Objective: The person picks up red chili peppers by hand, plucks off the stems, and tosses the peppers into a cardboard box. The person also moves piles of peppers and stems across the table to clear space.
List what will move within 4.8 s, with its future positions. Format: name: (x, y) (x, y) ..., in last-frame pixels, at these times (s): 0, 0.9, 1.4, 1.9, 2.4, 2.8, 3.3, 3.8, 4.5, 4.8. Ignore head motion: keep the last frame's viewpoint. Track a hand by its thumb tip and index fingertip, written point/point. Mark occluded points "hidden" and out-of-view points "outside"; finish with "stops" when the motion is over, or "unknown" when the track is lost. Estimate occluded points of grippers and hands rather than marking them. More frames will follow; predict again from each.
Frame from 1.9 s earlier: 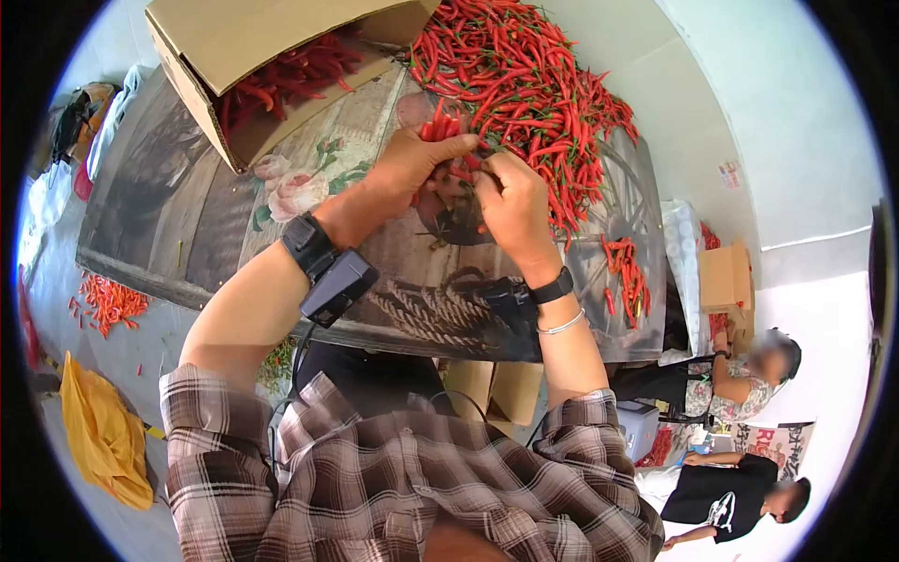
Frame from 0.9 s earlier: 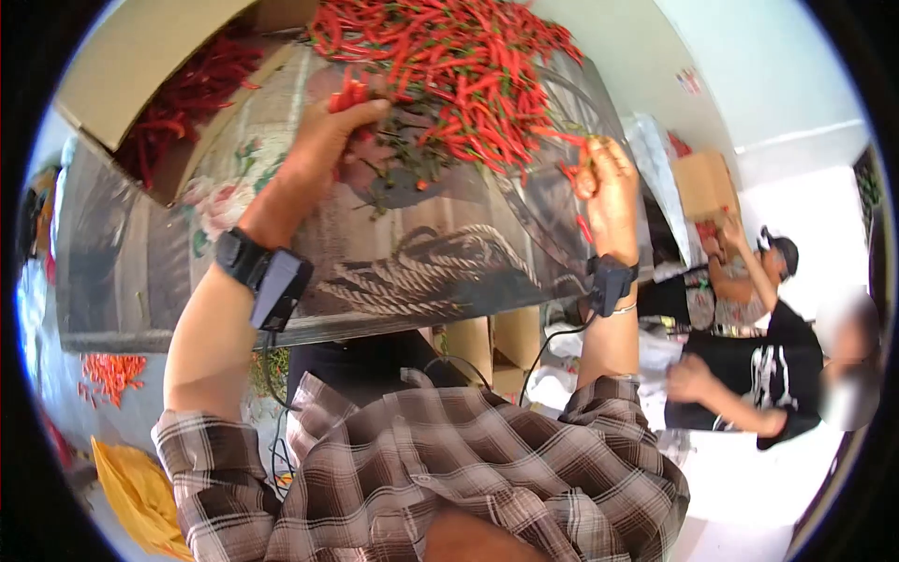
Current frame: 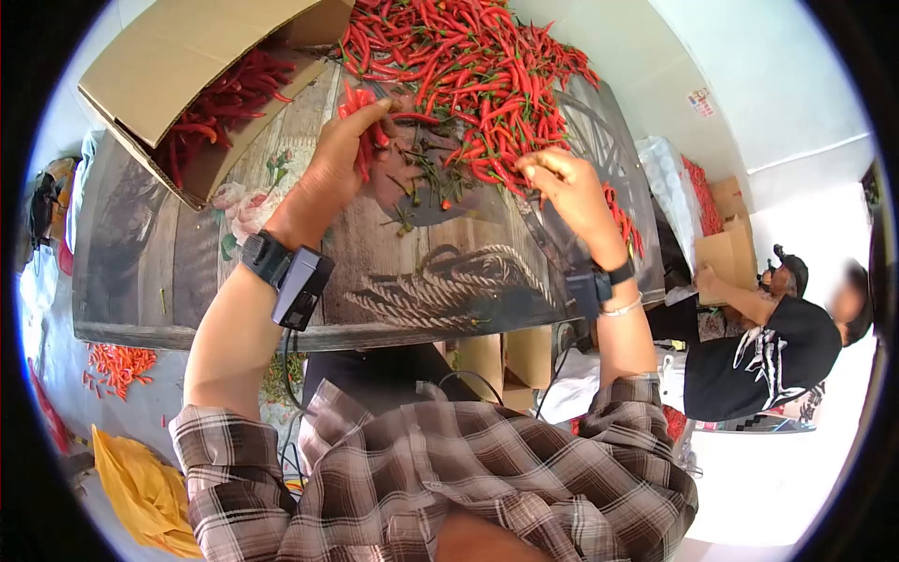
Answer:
handful of red chili peppers: (362, 121) (389, 129) (410, 140) (426, 152) (376, 129) (375, 121) (371, 112) (347, 118) hidden hidden
left hand: (382, 99)/(396, 109) (417, 119)/(417, 129) (439, 155)/(434, 158) (448, 177)/(450, 172) (385, 104)/(406, 105) (377, 92)/(401, 99) (391, 105)/(414, 113) (358, 95)/(371, 95) unknown
right hand: (527, 173)/(520, 166) (448, 99)/(444, 108) (430, 116)/(438, 133) (476, 129)/(467, 139) (447, 167)/(438, 151) (386, 131)/(409, 105) (376, 139)/(385, 117) (425, 118)/(435, 88) (479, 150)/(474, 146) (486, 146)/(481, 144)

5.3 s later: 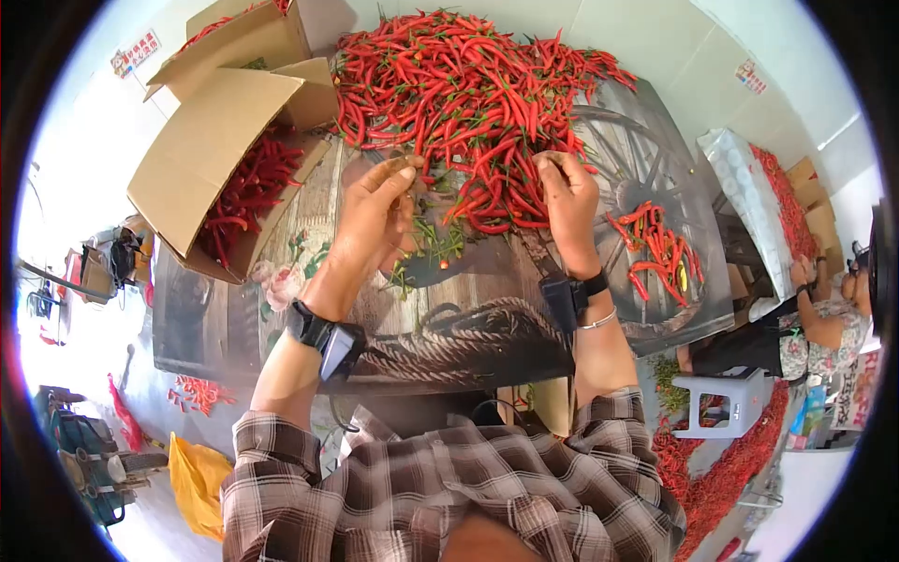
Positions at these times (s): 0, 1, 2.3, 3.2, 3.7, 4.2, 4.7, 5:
handful of red chili peppers: hidden hidden (386, 195) (401, 210) (391, 199) (396, 198) (228, 37) hidden
left hand: (408, 174)/(420, 164) (445, 242)/(455, 234) (401, 190)/(404, 195) (398, 188)/(420, 196) (422, 207)/(424, 198) (421, 198)/(419, 196) (252, 17)/(259, 34) outside
right hand: (544, 164)/(541, 165) (485, 192)/(484, 192) (477, 193)/(471, 181) (502, 175)/(488, 155) (439, 219)/(439, 191) (496, 182)/(501, 184) (495, 196)/(498, 200) (488, 204)/(491, 202)

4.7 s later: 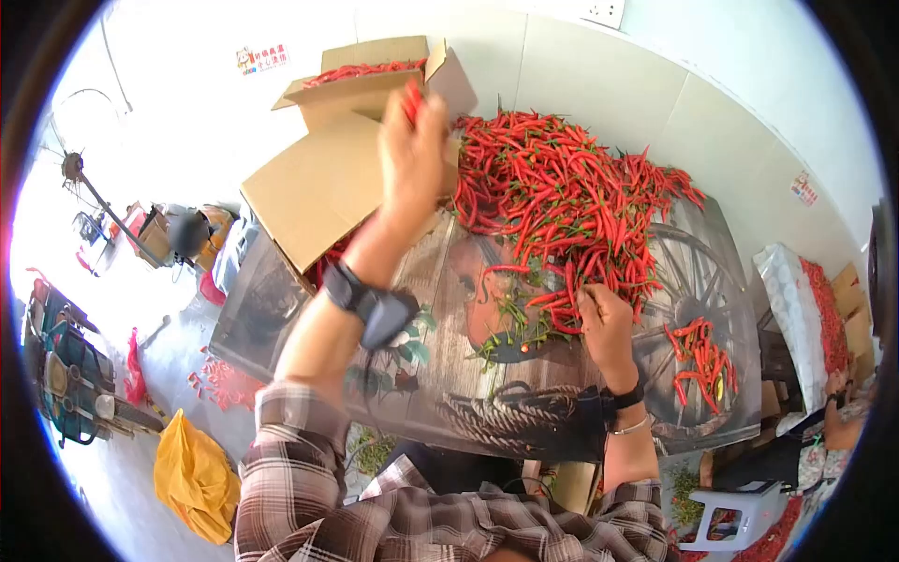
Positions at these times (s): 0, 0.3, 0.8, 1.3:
left hand: (437, 95)/(437, 111) (401, 38)/(359, 25) (323, 229)/(328, 191) (248, 149)/(253, 139)
right hand: (582, 298)/(583, 301) (576, 303)/(578, 302) (562, 307)/(561, 309) (547, 286)/(545, 279)

